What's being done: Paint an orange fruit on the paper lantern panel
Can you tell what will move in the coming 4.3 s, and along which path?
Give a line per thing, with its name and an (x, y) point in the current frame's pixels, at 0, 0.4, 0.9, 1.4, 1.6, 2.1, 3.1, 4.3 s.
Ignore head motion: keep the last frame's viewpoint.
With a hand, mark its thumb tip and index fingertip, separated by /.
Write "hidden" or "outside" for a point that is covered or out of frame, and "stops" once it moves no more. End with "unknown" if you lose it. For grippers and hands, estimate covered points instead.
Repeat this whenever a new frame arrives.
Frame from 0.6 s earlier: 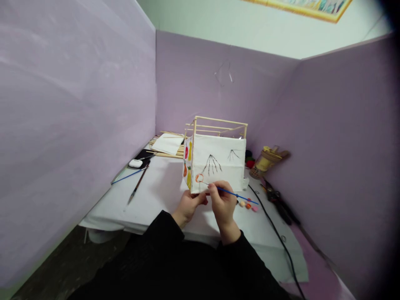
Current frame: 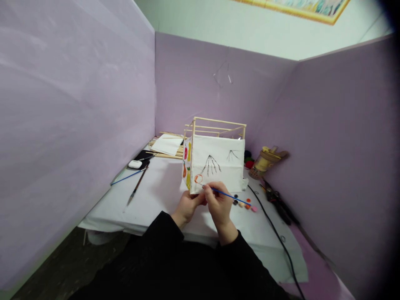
thin blue paintbrush: (226, 195) (227, 195) (225, 193) (230, 192) (231, 194) (223, 201) (216, 202) (218, 202)
right hand: (207, 187)/(207, 189) (208, 186)/(208, 189) (208, 186)/(207, 186) (213, 185)/(212, 186) (214, 186)/(214, 186) (211, 193)/(212, 193) (211, 199)/(206, 193) (216, 199)/(211, 200)

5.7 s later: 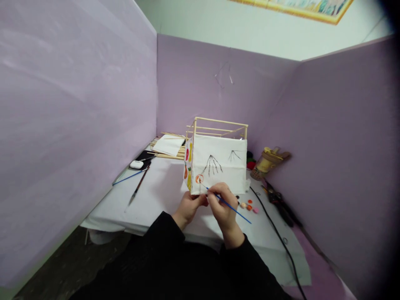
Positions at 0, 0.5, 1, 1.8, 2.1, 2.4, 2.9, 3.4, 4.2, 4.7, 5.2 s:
thin blue paintbrush: (226, 203) (289, 201) (270, 194) (269, 194) (283, 199) (270, 206) (234, 198) (229, 197) stops
right hand: (212, 193)/(210, 195) (274, 191)/(273, 188) (259, 195)/(255, 196) (258, 194)/(255, 195) (268, 196)/(265, 197) (246, 196)/(245, 193) (211, 185)/(211, 186) (209, 185)/(208, 186) stops

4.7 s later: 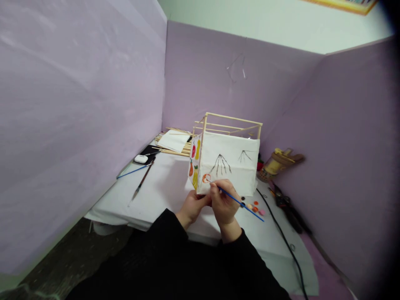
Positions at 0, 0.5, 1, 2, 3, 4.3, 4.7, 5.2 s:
thin blue paintbrush: (235, 199) (236, 199) (236, 197) (235, 197) (239, 196) (240, 195) (239, 195) (245, 196)
right hand: (214, 186)/(213, 187) (214, 186)/(213, 187) (213, 186)/(213, 188) (215, 186)/(214, 187) (218, 184)/(216, 186) (222, 183)/(220, 186) (219, 182)/(217, 185) (225, 184)/(222, 187)

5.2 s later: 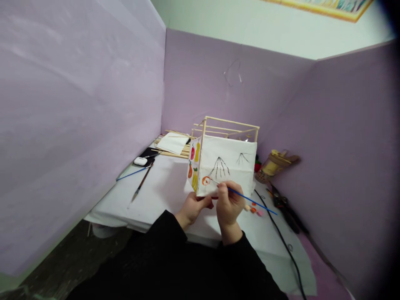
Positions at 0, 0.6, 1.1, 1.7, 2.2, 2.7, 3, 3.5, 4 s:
thin blue paintbrush: (242, 196) (243, 197) (238, 204) (233, 203) (236, 203) (235, 202) (234, 202) (234, 200) (271, 204)
right hand: (222, 184)/(220, 188) (223, 187)/(222, 186) (223, 191)/(221, 187) (219, 192)/(218, 189) (221, 191)/(220, 191) (220, 191)/(219, 190) (219, 190)/(217, 190) (221, 190)/(218, 189) (256, 199)/(258, 198)

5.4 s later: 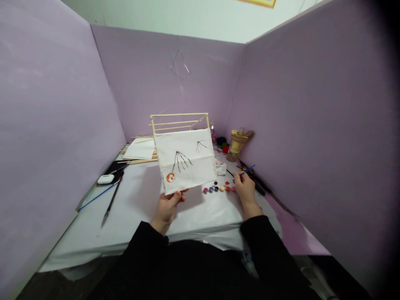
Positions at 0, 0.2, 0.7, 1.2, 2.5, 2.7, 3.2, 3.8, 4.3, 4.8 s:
thin blue paintbrush: (241, 174) (240, 174) (250, 174) (210, 187) (197, 191) stops
right hand: (236, 174)/(235, 178) (235, 175)/(235, 179) (245, 171)/(243, 175) (190, 184)/(189, 182) (181, 187)/(177, 185) (182, 187)/(178, 184) (182, 186)/(177, 184) (183, 186)/(179, 185) (183, 186)/(179, 185) (182, 188)/(178, 188)

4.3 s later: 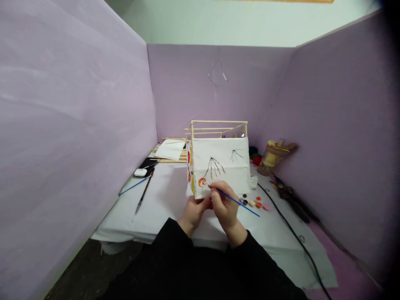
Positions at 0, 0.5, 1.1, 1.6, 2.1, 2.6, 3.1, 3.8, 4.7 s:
thin blue paintbrush: (232, 199) (233, 200) (231, 198) (233, 199) (233, 199) (235, 201) (234, 202) hidden (277, 188)

